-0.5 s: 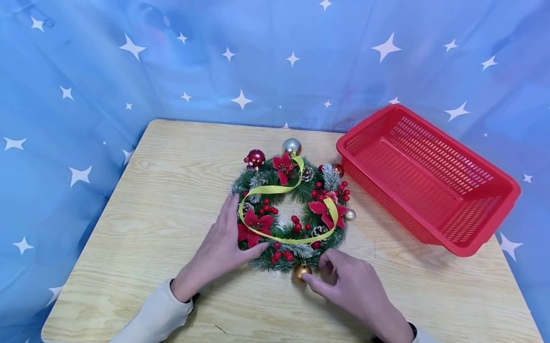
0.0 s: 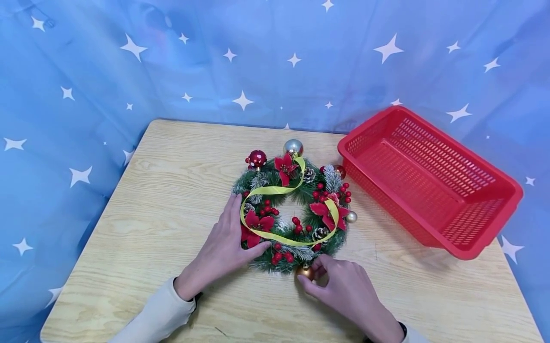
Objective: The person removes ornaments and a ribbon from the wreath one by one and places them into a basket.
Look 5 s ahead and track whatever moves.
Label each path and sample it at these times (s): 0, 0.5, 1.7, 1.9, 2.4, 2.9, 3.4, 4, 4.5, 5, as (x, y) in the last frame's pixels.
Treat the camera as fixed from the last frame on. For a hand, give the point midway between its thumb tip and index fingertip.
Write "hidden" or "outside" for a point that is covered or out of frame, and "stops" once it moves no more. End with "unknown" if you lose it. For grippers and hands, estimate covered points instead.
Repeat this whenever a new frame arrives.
matte orange-gold ball ornament: (305, 273) (318, 270) (340, 245) (349, 235) (376, 212) (393, 191) (415, 177) (422, 167) (420, 163) (416, 164)
right hand: (314, 279) (325, 275) (346, 249) (355, 239) (379, 214) (397, 194) (415, 179) (422, 170) (421, 166) (415, 166)

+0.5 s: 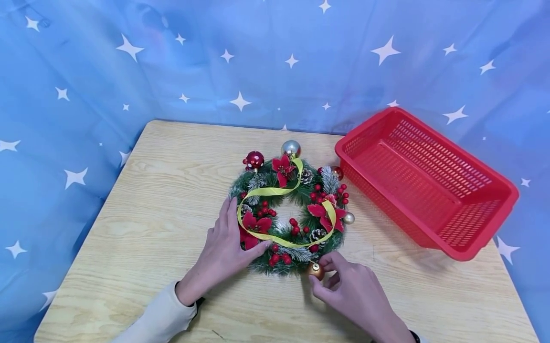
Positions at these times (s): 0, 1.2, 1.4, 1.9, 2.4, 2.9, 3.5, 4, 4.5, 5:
matte orange-gold ball ornament: (315, 272) (338, 247) (347, 236) (373, 213) (390, 193) (411, 178) (419, 168) (417, 165) (413, 165) (403, 176)
right hand: (322, 276) (343, 250) (352, 240) (377, 215) (394, 195) (412, 181) (419, 171) (418, 167) (412, 167) (404, 179)

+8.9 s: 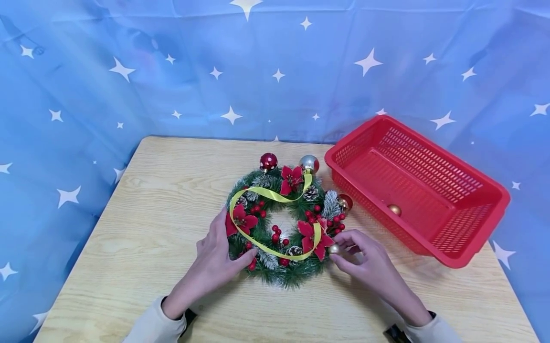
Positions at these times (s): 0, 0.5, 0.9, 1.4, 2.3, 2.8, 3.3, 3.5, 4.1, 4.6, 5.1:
small champagne ball ornament: (333, 249) (339, 245) (343, 240) (345, 235) (361, 222) (383, 211) (396, 194) (400, 187) (407, 174) (403, 167) (402, 160)
left hand: (248, 227) (248, 228) (247, 227) (243, 224) (234, 222) (233, 224) stops
right hand: (339, 252) (344, 247) (348, 243) (350, 238) (368, 225) (389, 213) (403, 194) (406, 187) (412, 175) (410, 168) (406, 159)

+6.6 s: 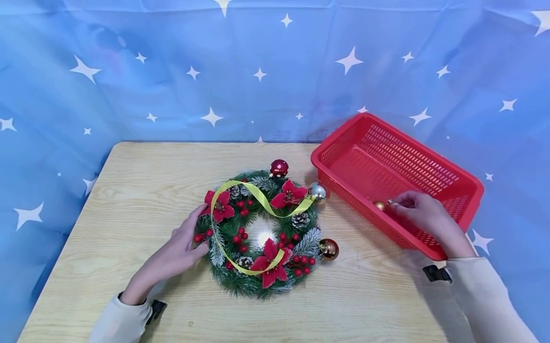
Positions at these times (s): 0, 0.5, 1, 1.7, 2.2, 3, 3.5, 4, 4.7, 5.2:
small champagne ball ornament: (394, 205) (392, 211) (393, 212) (405, 197) stops
left hand: (213, 223) (209, 225) (218, 236) (224, 237) stops
right hand: (398, 208) (396, 214) (396, 212) (405, 191) (404, 187) (387, 192) (370, 205) (350, 222) (338, 242) (336, 249)

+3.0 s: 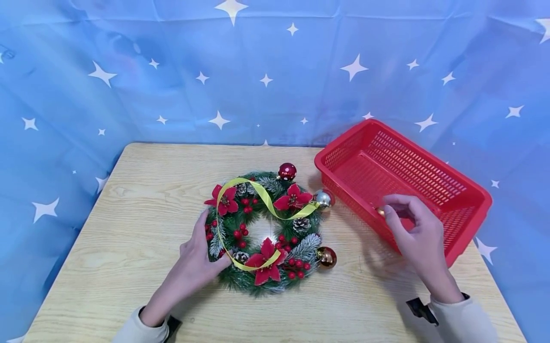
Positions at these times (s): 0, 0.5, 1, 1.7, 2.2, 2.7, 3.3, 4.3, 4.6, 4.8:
shiny bronze ball ornament: (327, 257) (327, 257) (327, 257) (327, 257) (326, 257) (325, 260) (328, 254) (332, 242) stops
right hand: (391, 206) (370, 217) (349, 232) (335, 250) (333, 257) (330, 261) (333, 258) (338, 245) (338, 242) (339, 241)

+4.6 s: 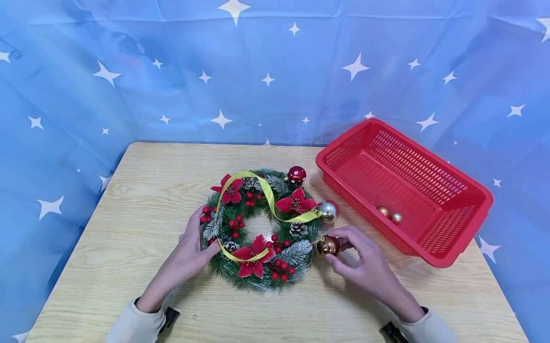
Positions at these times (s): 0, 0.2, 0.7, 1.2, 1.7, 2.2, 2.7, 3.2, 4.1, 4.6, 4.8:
shiny bronze ball ornament: (329, 246) (331, 245) (332, 240) (342, 235) (353, 225) (365, 213) (380, 199) (392, 187) (396, 170) (389, 165) (386, 164)
right hand: (334, 249) (335, 247) (338, 243) (349, 237) (359, 227) (372, 214) (387, 199) (400, 186) (403, 170) (395, 163) (391, 162)

